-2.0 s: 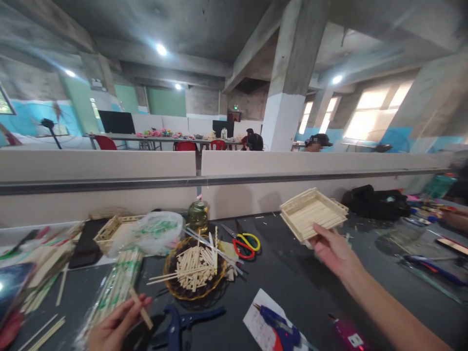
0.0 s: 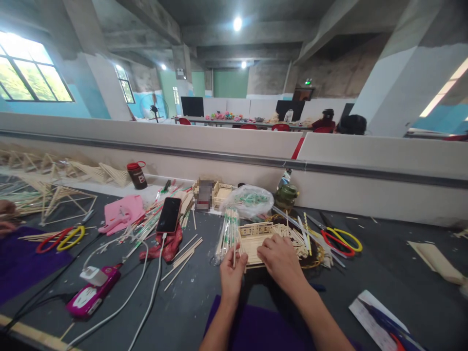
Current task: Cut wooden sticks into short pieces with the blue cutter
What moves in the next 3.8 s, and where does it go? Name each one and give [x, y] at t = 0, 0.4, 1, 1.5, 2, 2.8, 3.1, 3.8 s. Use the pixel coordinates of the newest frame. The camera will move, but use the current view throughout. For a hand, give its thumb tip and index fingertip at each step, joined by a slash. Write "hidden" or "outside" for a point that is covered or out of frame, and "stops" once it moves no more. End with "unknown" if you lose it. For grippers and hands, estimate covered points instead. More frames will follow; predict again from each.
bunch of long wooden sticks: [235, 253] [235, 253] [237, 253] [239, 251] [235, 259] [236, 255] [242, 255] [217, 250]
left hand: [246, 254]/[241, 244] [246, 254]/[241, 244] [247, 252]/[243, 245] [253, 253]/[243, 244] [251, 250]/[246, 253] [251, 258]/[241, 242] [253, 263]/[242, 243] [240, 251]/[231, 240]
right hand: [260, 250]/[262, 256] [263, 244]/[264, 248] [253, 270]/[251, 266] [287, 272]/[286, 289] [257, 267]/[253, 268] [269, 238]/[267, 243] [261, 236]/[258, 243] [302, 259]/[297, 259]

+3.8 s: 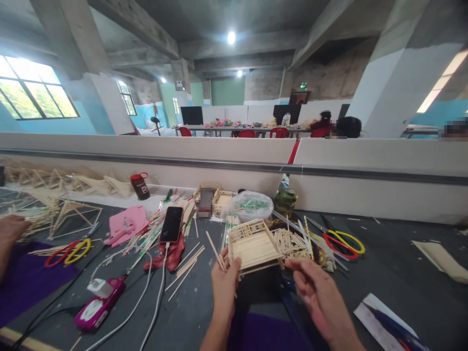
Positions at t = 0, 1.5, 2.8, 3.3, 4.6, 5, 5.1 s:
miniature wooden stick bench: [254, 248] [261, 252] [238, 250] [236, 259] [192, 246] [196, 242] [198, 241]
bunch of long wooden sticks: [219, 257] [224, 273] [248, 287] [251, 300] [213, 263] [211, 253] [209, 253]
left hand: [241, 257]/[232, 247] [245, 265]/[241, 260] [248, 267]/[246, 279] [251, 275]/[248, 282] [216, 250]/[211, 254] [214, 244]/[211, 248] unknown
right hand: [300, 264]/[296, 264] [283, 264]/[285, 279] [298, 260]/[291, 273] [267, 258]/[262, 251] [291, 207]/[289, 214] [247, 189]/[245, 192] [249, 195]/[245, 196]

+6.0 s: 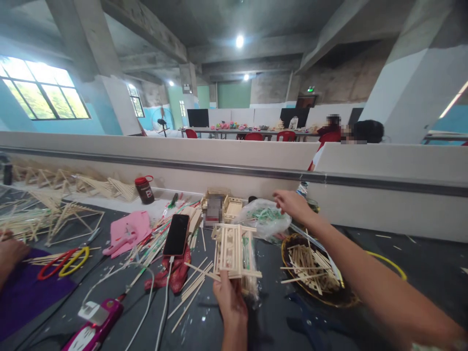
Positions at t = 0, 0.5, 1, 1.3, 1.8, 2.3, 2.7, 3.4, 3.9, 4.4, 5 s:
miniature wooden stick bench: [233, 252] [275, 261] [292, 285] [296, 292] [292, 293] [292, 296] [304, 340] [305, 338] [308, 350] [295, 295] [294, 290]
bunch of long wooden sticks: [208, 275] [235, 269] [236, 289] [241, 298] [241, 305] [236, 297] [226, 296] [229, 296] [226, 300] [233, 293] [240, 296]
left hand: [230, 263]/[229, 264] [256, 270]/[246, 253] [261, 294]/[252, 269] [264, 296]/[257, 278] [263, 296]/[258, 290] [262, 299]/[262, 290] [260, 303]/[260, 288] [261, 301]/[261, 289] [262, 304]/[264, 294] [264, 298]/[263, 289] [263, 288]/[259, 293]
right hand: [275, 202]/[270, 203] [310, 274]/[298, 250] [341, 309]/[321, 273] [347, 318]/[325, 278] [341, 315]/[320, 298] [341, 331]/[321, 298] [347, 338]/[323, 312] [344, 333]/[321, 308] [349, 340]/[331, 319] [338, 318]/[321, 296] [337, 314]/[322, 313]

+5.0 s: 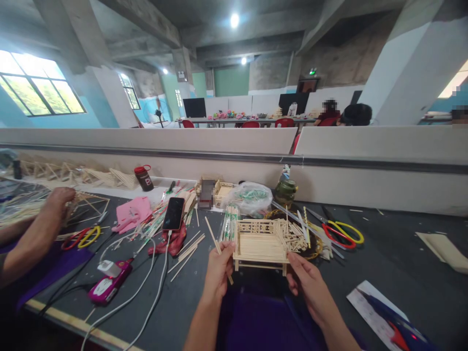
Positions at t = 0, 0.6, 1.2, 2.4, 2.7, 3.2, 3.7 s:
left hand: [235, 242]/[234, 248] [234, 242]/[233, 251] [237, 243]/[238, 242] [243, 252]/[235, 240] [246, 258]/[235, 244] [243, 259]/[233, 246] [240, 256]/[233, 243]
right hand: [288, 256]/[280, 260] [288, 257]/[283, 265] [290, 256]/[284, 256] [279, 271]/[278, 254] [277, 268]/[277, 253] [277, 268]/[276, 256] [273, 263]/[274, 254]

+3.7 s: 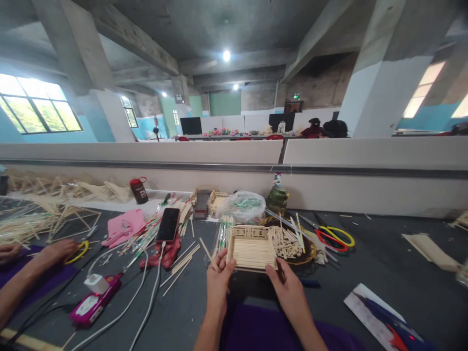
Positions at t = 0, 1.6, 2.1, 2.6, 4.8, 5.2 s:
miniature wooden stick bench: [252, 249] [245, 254] [245, 253] [204, 227] [241, 229] [260, 231]
bunch of long wooden sticks: [209, 255] hidden [201, 269] hidden [205, 295] [206, 294]
right hand: [268, 266]/[269, 258] [267, 256]/[266, 249] [262, 252]/[262, 248] [220, 227]/[221, 225] [231, 237]/[225, 238] [251, 238]/[247, 238]

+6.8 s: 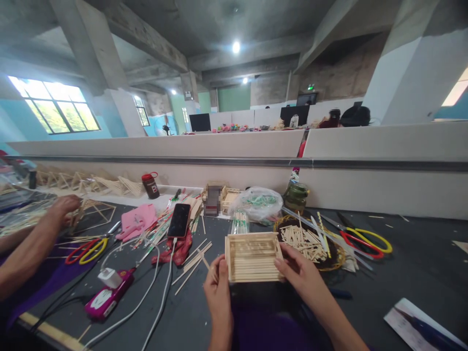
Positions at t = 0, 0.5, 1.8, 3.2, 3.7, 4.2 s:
miniature wooden stick bench: [254, 257] [251, 251] [245, 247] [249, 247] stops
bunch of long wooden sticks: [208, 267] [217, 260] [214, 269] [225, 277] stops
left hand: [225, 262]/[228, 257] [234, 265]/[233, 261] [227, 266]/[224, 270] [231, 268]/[229, 270] stops
right hand: [275, 262]/[274, 244] [279, 246]/[267, 240] [276, 268]/[272, 250] [273, 273]/[270, 251] stops

